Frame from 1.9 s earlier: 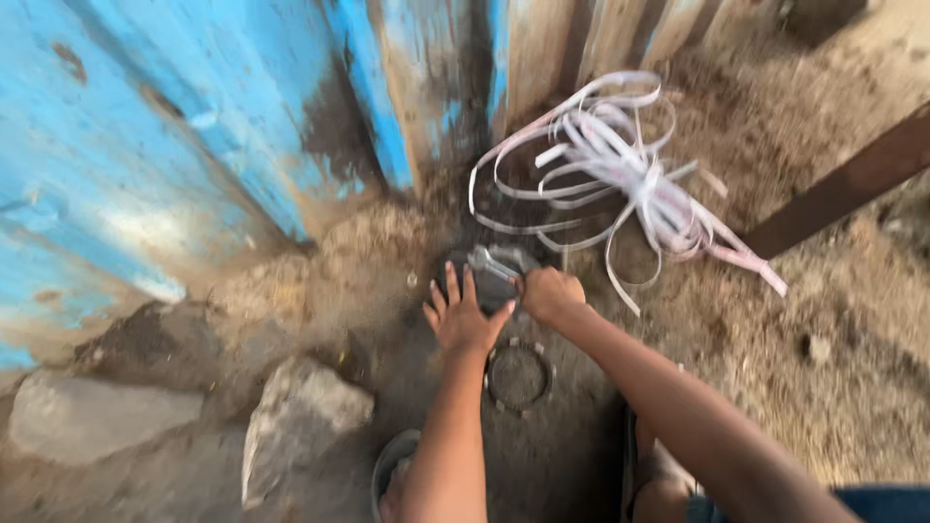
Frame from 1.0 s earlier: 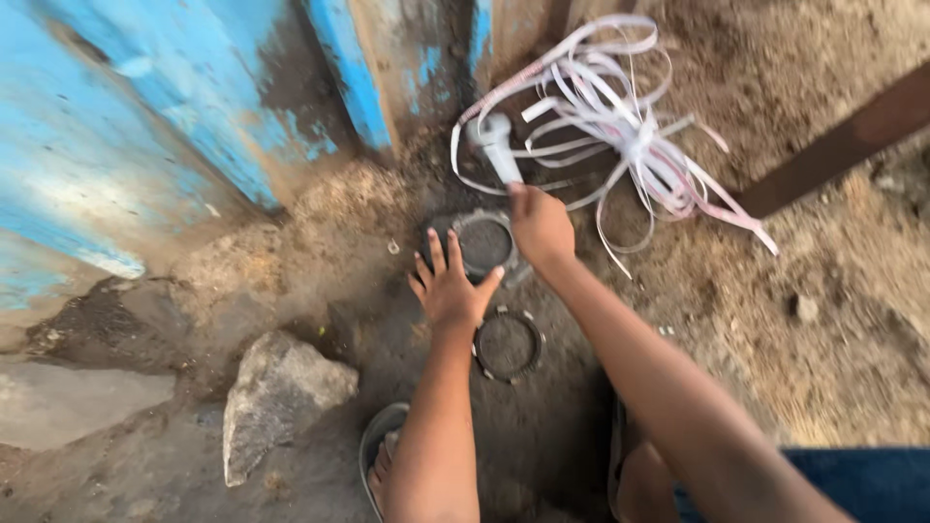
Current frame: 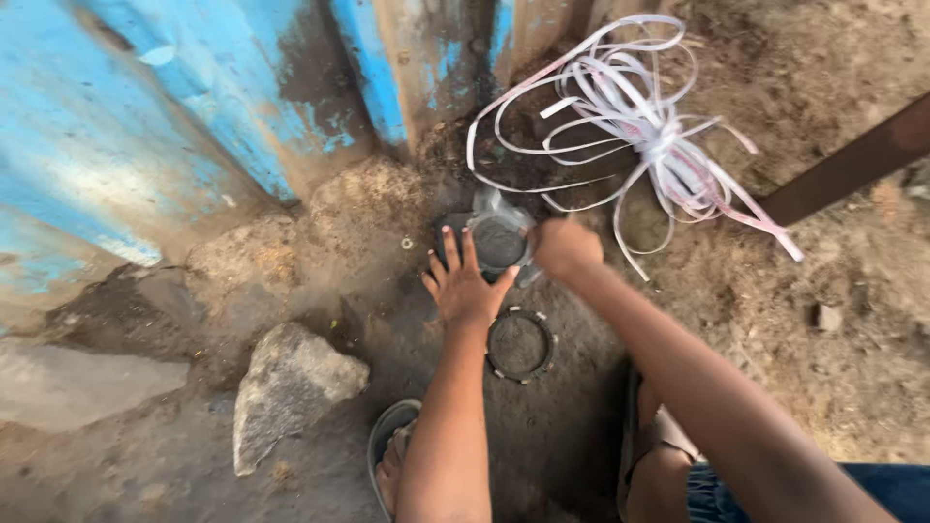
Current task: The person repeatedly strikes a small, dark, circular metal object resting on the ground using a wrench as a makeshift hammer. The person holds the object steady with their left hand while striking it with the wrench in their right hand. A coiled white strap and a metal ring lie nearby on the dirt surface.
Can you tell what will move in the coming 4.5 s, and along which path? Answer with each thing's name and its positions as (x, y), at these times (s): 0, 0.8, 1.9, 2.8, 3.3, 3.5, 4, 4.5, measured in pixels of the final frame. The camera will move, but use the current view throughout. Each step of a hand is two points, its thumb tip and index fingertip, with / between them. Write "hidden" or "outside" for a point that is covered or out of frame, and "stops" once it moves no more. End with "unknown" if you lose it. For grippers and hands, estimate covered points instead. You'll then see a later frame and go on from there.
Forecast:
silver open-ended wrench: (520, 225) (552, 177) (670, 149) (667, 202) (674, 211) (678, 218) (654, 247) (628, 261)
dark toothed metal clutch ring: (496, 241) (500, 244) (506, 245) (505, 226) (511, 238) (504, 238) (461, 278) (476, 276)
left hand: (515, 275)/(463, 231) (519, 274)/(466, 230) (526, 284)/(475, 231) (457, 214)/(470, 232) (469, 242)/(478, 246) (459, 243)/(469, 249) (415, 261)/(428, 273) (440, 266)/(446, 270)
right hand: (523, 228)/(541, 241) (540, 218)/(540, 226) (664, 160)/(643, 186) (649, 205)/(631, 222) (653, 213)/(641, 227) (658, 215)/(646, 228) (636, 251)/(628, 259) (613, 267)/(607, 274)

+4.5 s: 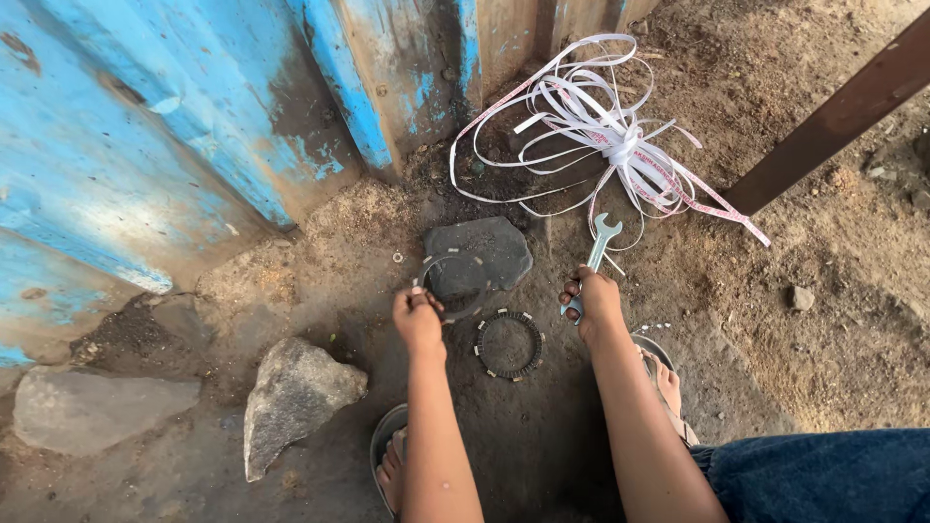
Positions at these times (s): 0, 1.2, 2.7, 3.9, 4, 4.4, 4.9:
silver open-ended wrench: (594, 261) (542, 264) (550, 241) (530, 263) (527, 262) (548, 226) (535, 244)
dark toothed metal clutch ring: (452, 286) (480, 250) (475, 250) (467, 251) (470, 250) (476, 248) (477, 247)
left hand: (417, 279)/(423, 283) (500, 273)/(453, 237) (496, 286)/(461, 217) (493, 283)/(451, 221) (493, 282)/(450, 219) (497, 281)/(460, 215) (499, 280)/(458, 214)
right hand: (582, 268)/(576, 276) (542, 279)/(539, 289) (561, 241)/(571, 247) (535, 270)/(548, 280) (532, 266)/(549, 277) (555, 232)/(575, 242) (545, 251)/(563, 264)

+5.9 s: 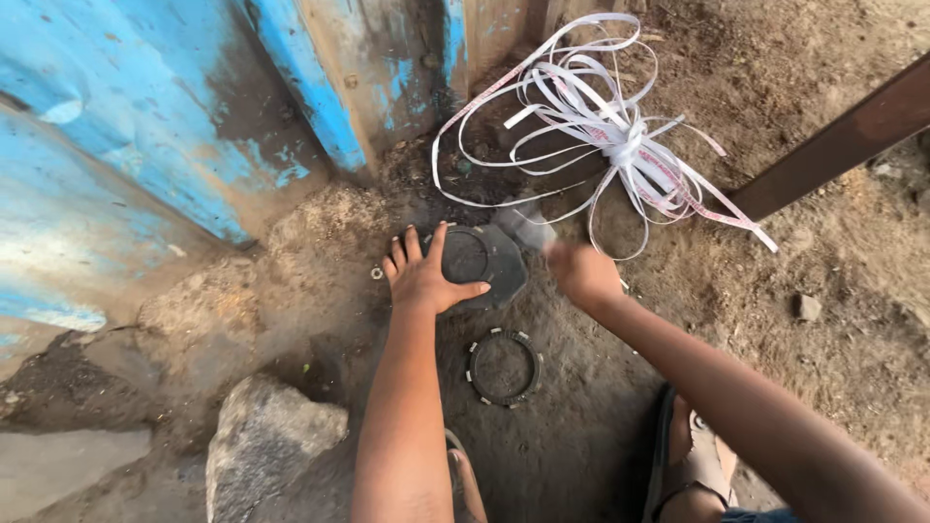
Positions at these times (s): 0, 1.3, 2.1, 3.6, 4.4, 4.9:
silver open-ended wrench: (543, 240) (547, 220) (534, 226) (556, 212) (568, 210) (526, 267)
right hand: (547, 242)/(554, 253) (543, 234)/(557, 244) (536, 239)/(547, 248) (554, 221)/(557, 232) (561, 217)/(564, 256) (533, 271)/(559, 277)

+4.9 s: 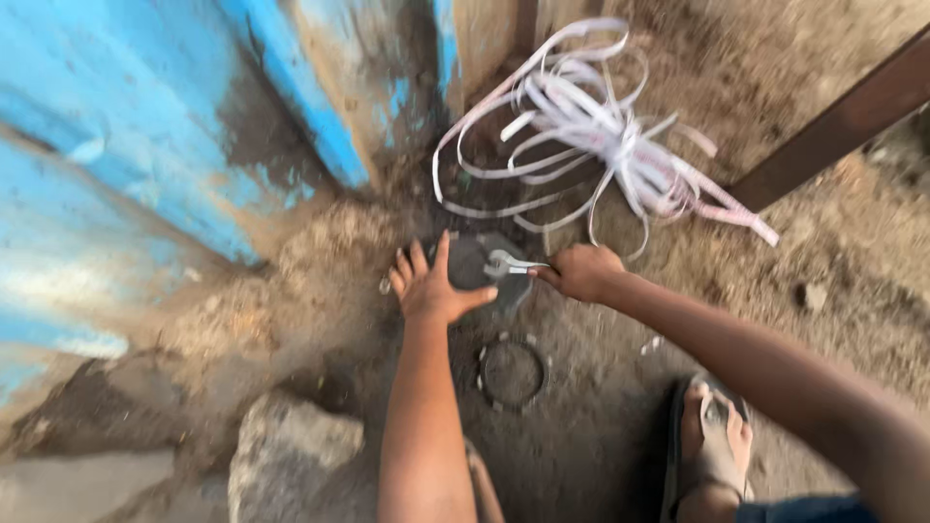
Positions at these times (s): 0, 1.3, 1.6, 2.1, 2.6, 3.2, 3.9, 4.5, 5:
silver open-ended wrench: (529, 267) (542, 242) (535, 265) (555, 212) (528, 261) (528, 266) (530, 263) (531, 279) (535, 263)
right hand: (537, 270)/(562, 276) (547, 249)/(557, 263) (537, 273)/(556, 276) (554, 223)/(565, 243) (535, 274)/(547, 274) (532, 266)/(556, 277) (534, 271)/(553, 281) (538, 279)/(558, 292) (539, 272)/(562, 285)

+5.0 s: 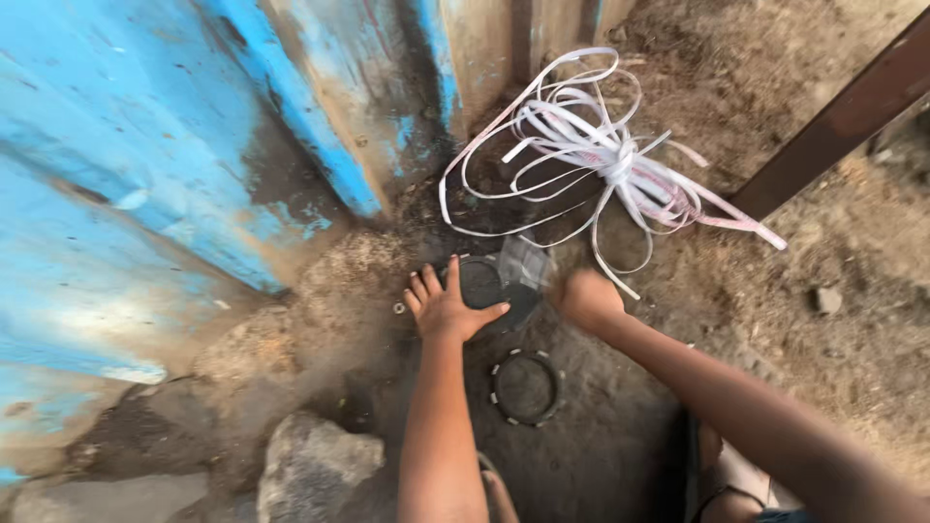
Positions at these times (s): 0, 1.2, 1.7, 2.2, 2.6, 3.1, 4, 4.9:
silver open-ended wrench: (543, 278) (535, 271) (512, 313) (511, 323) (508, 316) (492, 324) (455, 292) (449, 313)
left hand: (507, 313)/(453, 259) (532, 278)/(542, 276) (484, 292)/(507, 301) (492, 302)/(513, 330) (487, 298)/(509, 320) (495, 312)/(500, 294) (455, 279)/(458, 269) (442, 301)/(445, 297)
right hand: (547, 286)/(571, 298) (540, 281)/(535, 297) (653, 204)/(641, 156) (828, 324)/(813, 289) (846, 323)/(829, 284) (897, 353)/(875, 297) (487, 317)/(478, 289) (515, 269)/(514, 270)

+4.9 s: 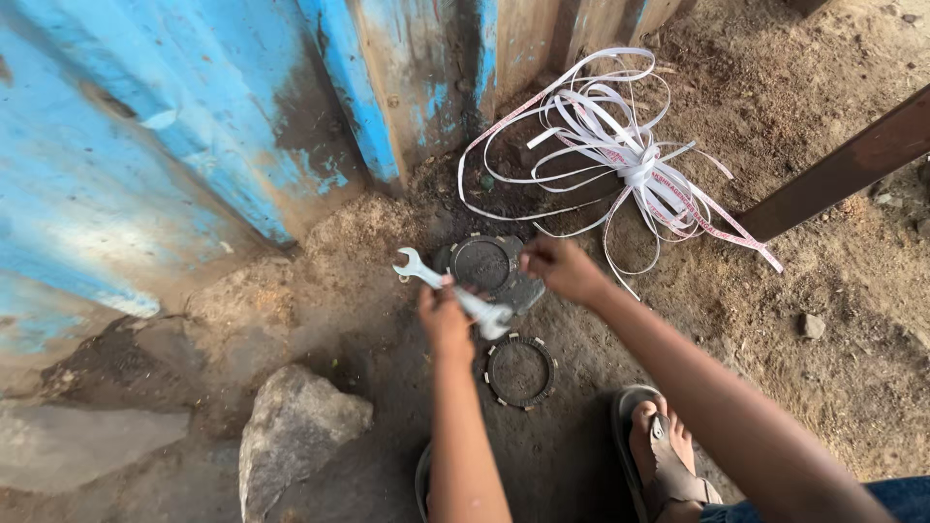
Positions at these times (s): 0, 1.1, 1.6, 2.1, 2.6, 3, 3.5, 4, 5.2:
silver open-ended wrench: (452, 292) (422, 300) (458, 269) (431, 307) (441, 295) (432, 300) (456, 304) (454, 304) (448, 306)
dark toothed metal clutch ring: (481, 264) (476, 276) (488, 274) (502, 262) (497, 268) (495, 275) stops
left hand: (447, 280)/(449, 276) (423, 289)/(420, 279) (457, 264)/(454, 236) (428, 292)/(434, 294) (447, 302)/(457, 314) (435, 305)/(450, 317) (464, 307)/(472, 318) (462, 305)/(472, 317) (465, 315)/(476, 308)
right hand: (523, 258)/(521, 259) (510, 274)/(503, 249) (520, 289)/(522, 268) (513, 291)/(516, 273) (497, 281)/(505, 243) (500, 315)/(510, 241) (482, 296)/(491, 234) (495, 314)/(504, 248) (490, 314)/(512, 242)

